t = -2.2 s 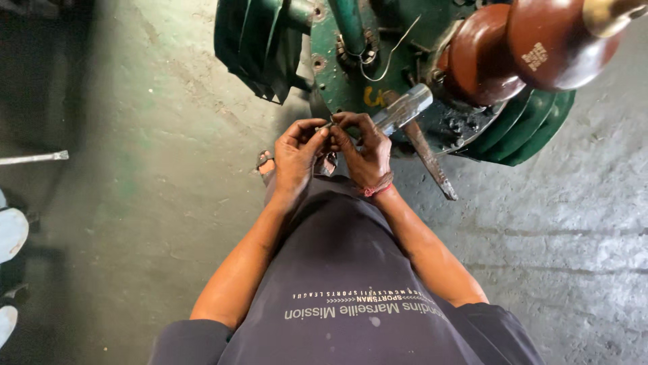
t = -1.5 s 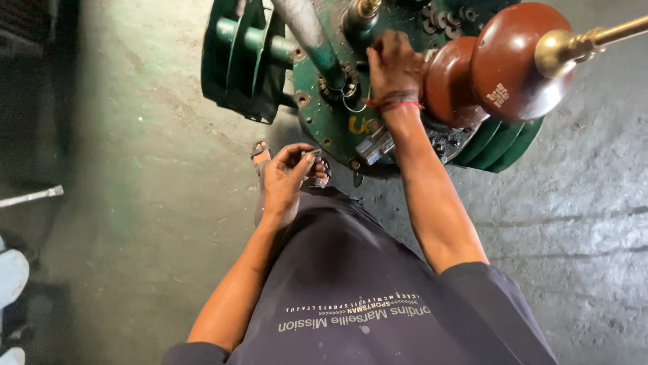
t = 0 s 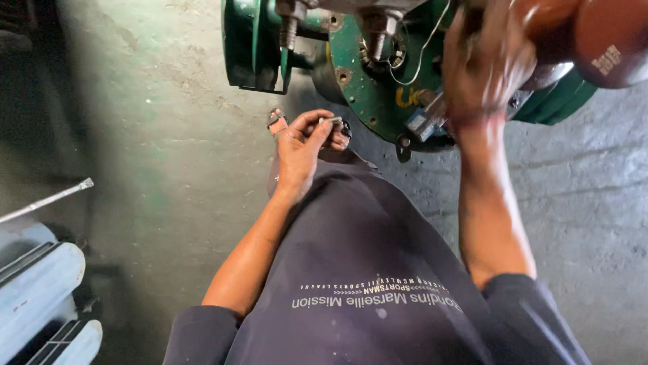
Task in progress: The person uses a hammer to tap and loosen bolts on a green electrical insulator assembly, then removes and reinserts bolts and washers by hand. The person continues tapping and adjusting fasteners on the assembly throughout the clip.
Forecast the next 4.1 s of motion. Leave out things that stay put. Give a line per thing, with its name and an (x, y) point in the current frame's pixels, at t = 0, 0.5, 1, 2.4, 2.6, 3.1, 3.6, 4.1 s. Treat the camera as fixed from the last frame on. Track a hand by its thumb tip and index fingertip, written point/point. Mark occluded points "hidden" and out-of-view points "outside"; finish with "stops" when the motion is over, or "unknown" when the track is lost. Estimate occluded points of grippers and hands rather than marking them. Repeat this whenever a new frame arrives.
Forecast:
steel hammer with wooden handle: (429, 120) (429, 120) (429, 120) (444, 120) (440, 154) (414, 135) (427, 118) (415, 124)
steel hex bolt: (331, 121) (377, 147) (382, 164) (378, 122) (377, 120) (370, 120) (377, 120) hidden
dark metal washer: hidden (390, 147) (391, 170) hidden hidden hidden hidden hidden
left hand: (329, 124)/(334, 116) (380, 152)/(379, 141) (395, 173)/(391, 159) (380, 128)/(376, 120) (383, 129)/(374, 126) (380, 127)/(371, 121) (383, 131)/(371, 126) (384, 132)/(371, 126)
right hand: (482, 13)/(492, 9) (398, 154)/(396, 148) (394, 171)/(394, 167) (445, 149)/(459, 143) (449, 175)/(432, 173) (428, 158)/(428, 137) (435, 144)/(433, 145) (427, 150)/(430, 140)

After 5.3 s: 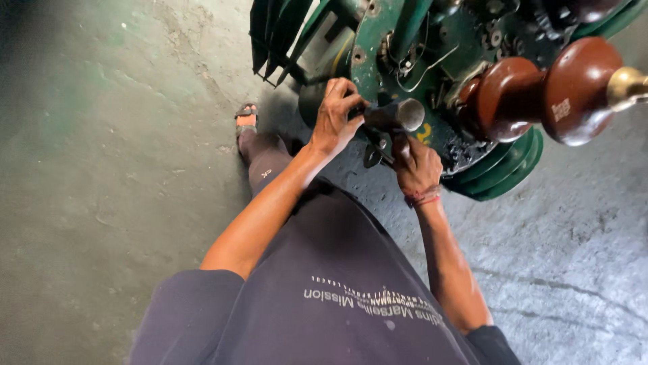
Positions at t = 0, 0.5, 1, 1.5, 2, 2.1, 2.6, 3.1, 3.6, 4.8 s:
steel hammer with wooden handle: (397, 126) (405, 136) (418, 130) (398, 134) (414, 135) (413, 136) (421, 138) (426, 134) stops
left hand: (366, 117)/(367, 104) (334, 112)/(336, 104) (354, 111)/(357, 102) (359, 115)/(365, 112) (342, 91)/(345, 84) (348, 71)/(353, 70) (351, 70)/(350, 64) (512, 78)/(538, 62) outside outside
right hand: (401, 142)/(403, 150) (404, 146)/(405, 147) (412, 146)/(407, 152) (398, 149)/(403, 144) (409, 144)/(429, 142) (406, 145)/(426, 141) (423, 149)/(451, 155) (517, 171)/(528, 176) (545, 61)/(552, 58) (559, 94)/(568, 99)

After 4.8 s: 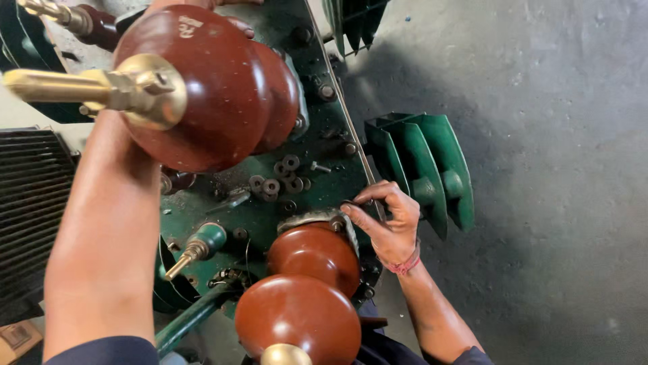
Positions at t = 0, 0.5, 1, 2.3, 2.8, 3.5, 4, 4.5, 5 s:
steel hammer with wooden handle: (373, 322) (373, 322) (373, 322) (373, 322) (373, 322) (373, 322) (373, 322) (305, 308) (310, 297)
steel hex bolt: hidden hidden hidden hidden outside outside (206, 326) stops
dark metal washer: (349, 204) (385, 189) (385, 179) (461, 311) outside outside hidden hidden hidden
left hand: (264, 18)/(271, 17) (241, 25)/(248, 26) (248, 18)/(256, 17) (66, 214)/(35, 197) outside outside (205, 330)/(203, 320) (214, 321)/(203, 318) (215, 323)/(203, 323)
right hand: (346, 208)/(362, 201) (383, 193)/(397, 187) (382, 180)/(397, 176) (467, 331)/(478, 311) outside outside (309, 345)/(322, 342) (325, 327)/(325, 312) (322, 324)/(331, 311)

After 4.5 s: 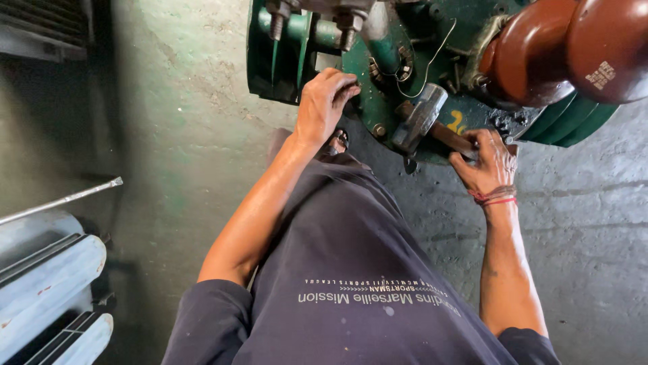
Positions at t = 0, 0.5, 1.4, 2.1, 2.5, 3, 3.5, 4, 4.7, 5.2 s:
steel hammer with wooden handle: (439, 131) (435, 130) (395, 92) (391, 97) (377, 105) (398, 97) (398, 93) (383, 98) (388, 104) (386, 98)
left hand: (358, 90)/(354, 77) (352, 96)/(352, 82) (351, 96)/(350, 86) (353, 93)/(348, 83) (352, 94)/(349, 85) (354, 95)/(351, 85) (352, 92)/(350, 85) (352, 97)/(348, 85) (330, 92)/(332, 82) (355, 90)/(365, 84)
right hand: (452, 155)/(466, 136) (443, 156)/(457, 147) (402, 110)/(389, 128) (386, 112)/(387, 119) (377, 122)/(384, 112) (393, 117)/(389, 126) (396, 113)/(388, 129) (389, 120)/(389, 132) (389, 125)/(393, 123) (388, 123)/(385, 141)

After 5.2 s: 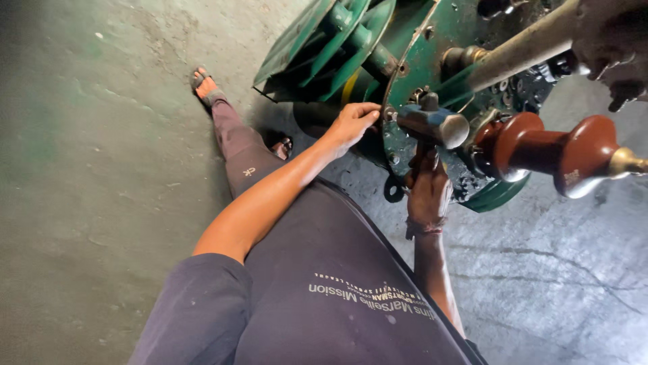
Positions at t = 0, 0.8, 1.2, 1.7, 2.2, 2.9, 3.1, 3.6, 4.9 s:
steel hammer with wooden handle: (430, 136) (425, 145) (425, 140) (434, 133) (422, 123) (406, 132) (436, 175) (442, 174) (443, 177)
left hand: (377, 114)/(386, 113) (375, 113)/(383, 106) (377, 119)/(385, 114) (377, 118)/(385, 104) (378, 118)/(387, 106) (380, 114)/(383, 106) (378, 113)/(381, 106) (384, 73)/(386, 68) (395, 82)/(396, 75)
right hand: (432, 157)/(411, 170) (422, 154)/(418, 153) (424, 156)/(420, 148) (431, 146)/(411, 150) (415, 152)/(413, 150) (411, 158)/(398, 164) (428, 188)/(432, 193) (431, 186)/(450, 186) (425, 180)/(436, 191)

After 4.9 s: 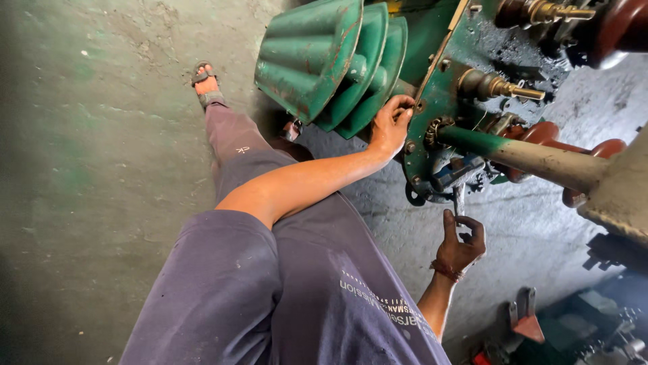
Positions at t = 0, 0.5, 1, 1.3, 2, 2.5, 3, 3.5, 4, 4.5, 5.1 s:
steel hex bolt: hidden hidden hidden hidden hidden hidden hidden hidden (392, 117) (357, 120) (425, 109)
dark metal washer: hidden hidden hidden hidden hidden hidden (477, 219) (435, 176) (389, 129) (369, 122) (426, 113)
left hand: (412, 111)/(413, 104) (410, 109)/(412, 103) (388, 115)/(387, 111) (370, 120)/(369, 116) (362, 95)/(359, 89) (429, 9)/(427, 2) (470, 25)/(467, 18) (379, 32)/(377, 24) (396, 107)/(397, 106) (363, 110)/(365, 114) (418, 119)/(429, 104)
right hand: (447, 212)/(457, 220) (472, 207)/(481, 215) (477, 145)/(476, 150) (521, 77)/(555, 66) (554, 72)/(563, 76) (495, 192)/(500, 196) (474, 219)/(480, 222) (464, 185)/(475, 188) (388, 134)/(393, 132) (368, 128)/(380, 127) (426, 172)/(436, 176)

